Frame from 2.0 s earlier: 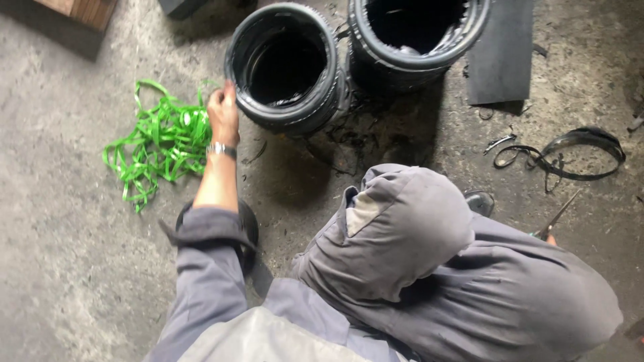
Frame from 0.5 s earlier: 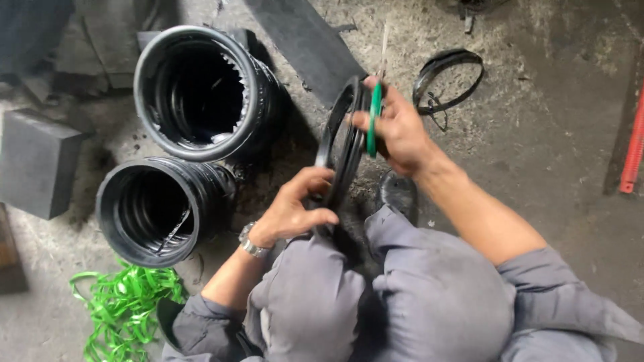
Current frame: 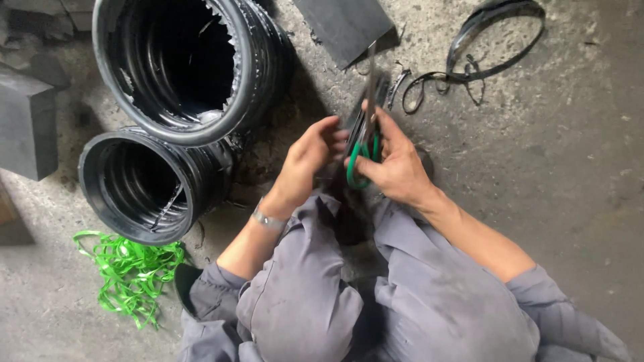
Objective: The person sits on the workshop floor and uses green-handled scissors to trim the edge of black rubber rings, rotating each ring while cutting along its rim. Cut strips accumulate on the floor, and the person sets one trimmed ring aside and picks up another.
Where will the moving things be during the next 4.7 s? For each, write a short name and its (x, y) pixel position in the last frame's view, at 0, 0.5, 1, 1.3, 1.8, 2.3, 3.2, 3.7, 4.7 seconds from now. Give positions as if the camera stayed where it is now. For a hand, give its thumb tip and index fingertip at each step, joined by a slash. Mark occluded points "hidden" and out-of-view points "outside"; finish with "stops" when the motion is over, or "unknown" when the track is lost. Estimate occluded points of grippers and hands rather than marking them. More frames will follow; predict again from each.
black rubber ring: (362, 126) (317, 118) (326, 115) (322, 112) (325, 113) (327, 114) (332, 117) (334, 120) (339, 130)
green-handled scissors: (367, 131) (404, 132) (382, 158) (381, 159) (381, 159) (381, 160) (382, 160) (383, 160) (376, 160)
left hand: (327, 146)/(339, 122) (296, 109)/(327, 99) (307, 105)/(332, 94) (310, 107)/(334, 95) (317, 111)/(342, 102) (327, 116)/(350, 108) (340, 128)/(361, 118) (345, 133)/(366, 126) (342, 132)/(358, 120)
right hand: (352, 163)/(365, 105) (389, 147)/(405, 102) (384, 175)/(388, 146) (384, 177)/(385, 149) (379, 178)/(384, 150) (381, 179)/(386, 152) (382, 181)/(387, 151) (383, 181)/(388, 151) (373, 179)/(378, 153)

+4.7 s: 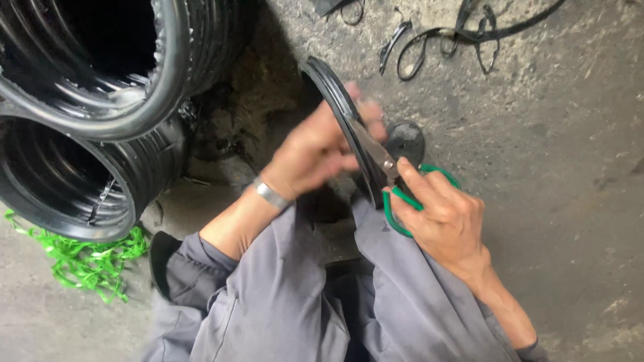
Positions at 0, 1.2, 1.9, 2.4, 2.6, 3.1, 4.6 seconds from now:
black rubber ring: (346, 127) (328, 95) (332, 95) (334, 97) (336, 97) (343, 105) (344, 100)
green-handled scissors: (394, 171) (403, 169) (402, 167) (402, 165) (402, 165) (416, 148) (407, 168)
left hand: (351, 134)/(370, 108) (295, 82)/(318, 56) (314, 91)/(333, 66) (321, 95)/(339, 71) (327, 100)/(343, 75) (347, 117)/(361, 91) (348, 121)/(363, 98)
right hand: (389, 194)/(399, 163) (401, 188)/(411, 160) (400, 190)/(410, 160) (399, 189)/(409, 157) (398, 186)/(409, 156) (403, 166)/(426, 135) (403, 192)/(415, 160)

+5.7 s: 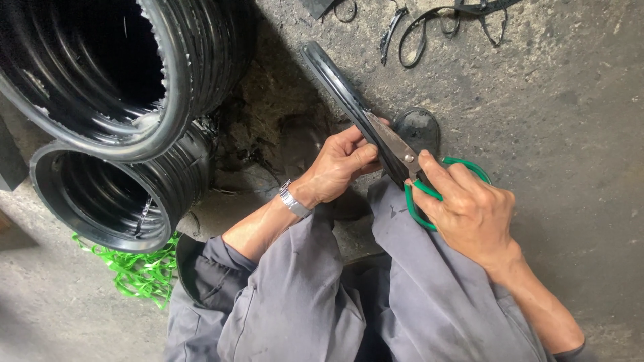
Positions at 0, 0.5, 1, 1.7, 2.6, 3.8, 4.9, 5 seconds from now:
black rubber ring: (355, 113) (357, 119) (333, 106) (337, 102) (342, 101) (349, 105) (357, 108) (359, 110)
green-handled scissors: (414, 164) (402, 152) (414, 169) (411, 164) (411, 163) (407, 157) (400, 136) (399, 134)
left hand: (374, 146)/(387, 124) (379, 159)/(388, 124) (306, 103)/(327, 76) (314, 102)/(332, 77) (339, 115)/(353, 90) (365, 132)/(375, 107) (379, 151)/(388, 139) (378, 152)/(389, 137)
right hand: (412, 188)/(421, 157) (402, 175)/(411, 140) (412, 191)/(424, 154) (414, 187)/(418, 154) (413, 188)/(417, 154) (406, 181)/(413, 147) (397, 166)/(411, 128) (400, 162)/(412, 124)

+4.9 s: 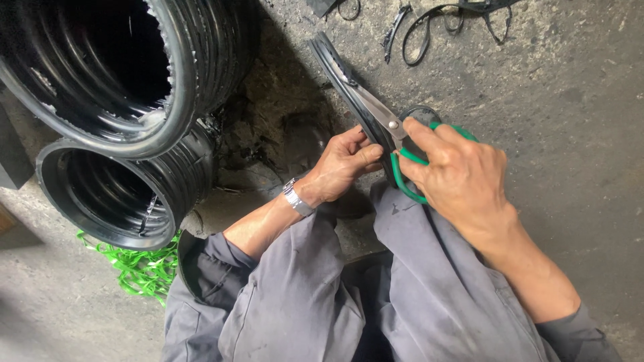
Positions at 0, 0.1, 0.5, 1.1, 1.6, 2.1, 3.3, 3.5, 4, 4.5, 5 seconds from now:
black rubber ring: (356, 106) (358, 108) (337, 95) (338, 98) (338, 102) (355, 119) (341, 104) (341, 104) (345, 105) (349, 105) (352, 107)
green-handled scissors: (399, 132) (398, 130) (437, 141) (412, 158) (407, 157) (392, 159) (417, 165) (415, 164) stops
left hand: (379, 148)/(388, 136) (378, 149)/(389, 134) (312, 100)/(331, 76) (311, 99)/(329, 76) (334, 112)/(346, 90) (330, 104)/(362, 92) (329, 106)/(344, 83) (332, 106)/(346, 84) (342, 114)/(357, 89) (353, 120)/(366, 95) (366, 127)/(377, 104)
right hand: (396, 162)/(409, 123) (399, 158)/(410, 120) (430, 165)/(444, 128) (412, 180)/(420, 148) (408, 178)/(415, 147) (385, 187)/(394, 147) (418, 186)/(424, 157) (417, 184)/(422, 155) (416, 185)/(421, 156) (415, 183)/(421, 155) (412, 182)/(419, 151)

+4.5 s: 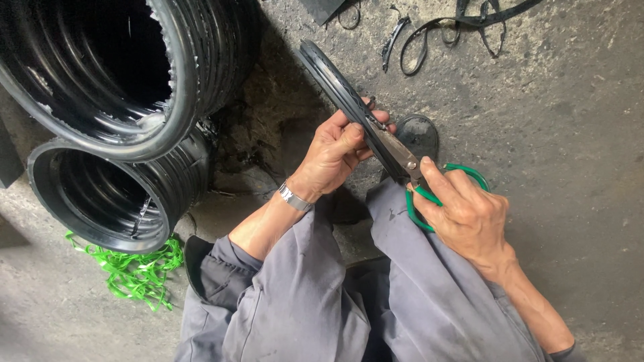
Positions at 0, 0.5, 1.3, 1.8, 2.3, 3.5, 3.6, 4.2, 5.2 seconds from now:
black rubber ring: (352, 112) (355, 114) (358, 121) (324, 107) (321, 103) (332, 111) (334, 112) (344, 114) (341, 132)
green-handled scissors: (416, 171) (415, 169) (411, 167) (407, 172) (408, 169) (402, 168) (401, 167) (402, 163) (399, 173)
left hand: (357, 127)/(369, 102) (369, 134)/(379, 111) (372, 149)/(384, 132) (305, 111)/(327, 86) (305, 103)/(326, 82) (331, 120)/(345, 93) (336, 122)/(349, 97) (361, 139)/(373, 116) (309, 116)/(334, 91)
right hand: (416, 191)/(423, 163) (413, 189)/(421, 159) (408, 190)/(419, 157) (407, 196)/(410, 172) (409, 184)/(416, 157) (398, 188)/(407, 158) (399, 187)/(407, 158) (399, 185)/(410, 154) (398, 195)/(407, 160)

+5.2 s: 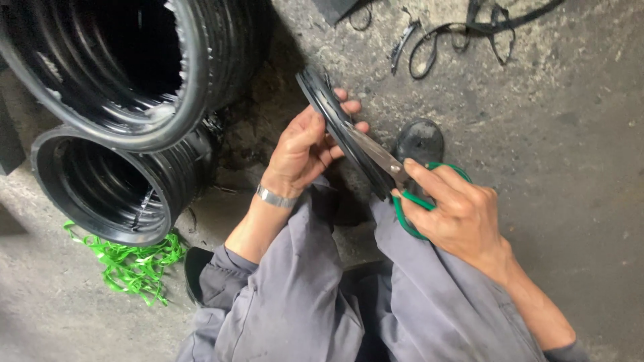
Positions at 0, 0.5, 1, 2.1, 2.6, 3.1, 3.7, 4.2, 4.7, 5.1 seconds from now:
black rubber ring: (344, 133) (325, 107) (330, 107) (339, 109) (341, 112) (350, 116) (352, 137) (327, 106) (333, 108) (334, 110)
green-handled scissors: (401, 174) (409, 176) (408, 171) (405, 168) (404, 166) (405, 163) (400, 168) (408, 172) (405, 165) (410, 156)
left hand: (314, 116)/(339, 92) (306, 105)/(324, 84) (322, 114)/(339, 92) (344, 125)/(358, 101) (352, 132)/(366, 109) (372, 149)/(382, 128) (343, 136)/(360, 109) (302, 97)/(325, 82) (309, 99)/(330, 83) (298, 96)/(319, 79)
right hand: (399, 196)/(409, 162) (409, 198)/(419, 165) (407, 191)/(414, 162) (405, 189)/(413, 160) (402, 189)/(411, 157) (403, 186)/(412, 154) (400, 190)/(409, 156) (408, 192)/(417, 162) (407, 188)/(413, 155) (407, 174)/(420, 145)

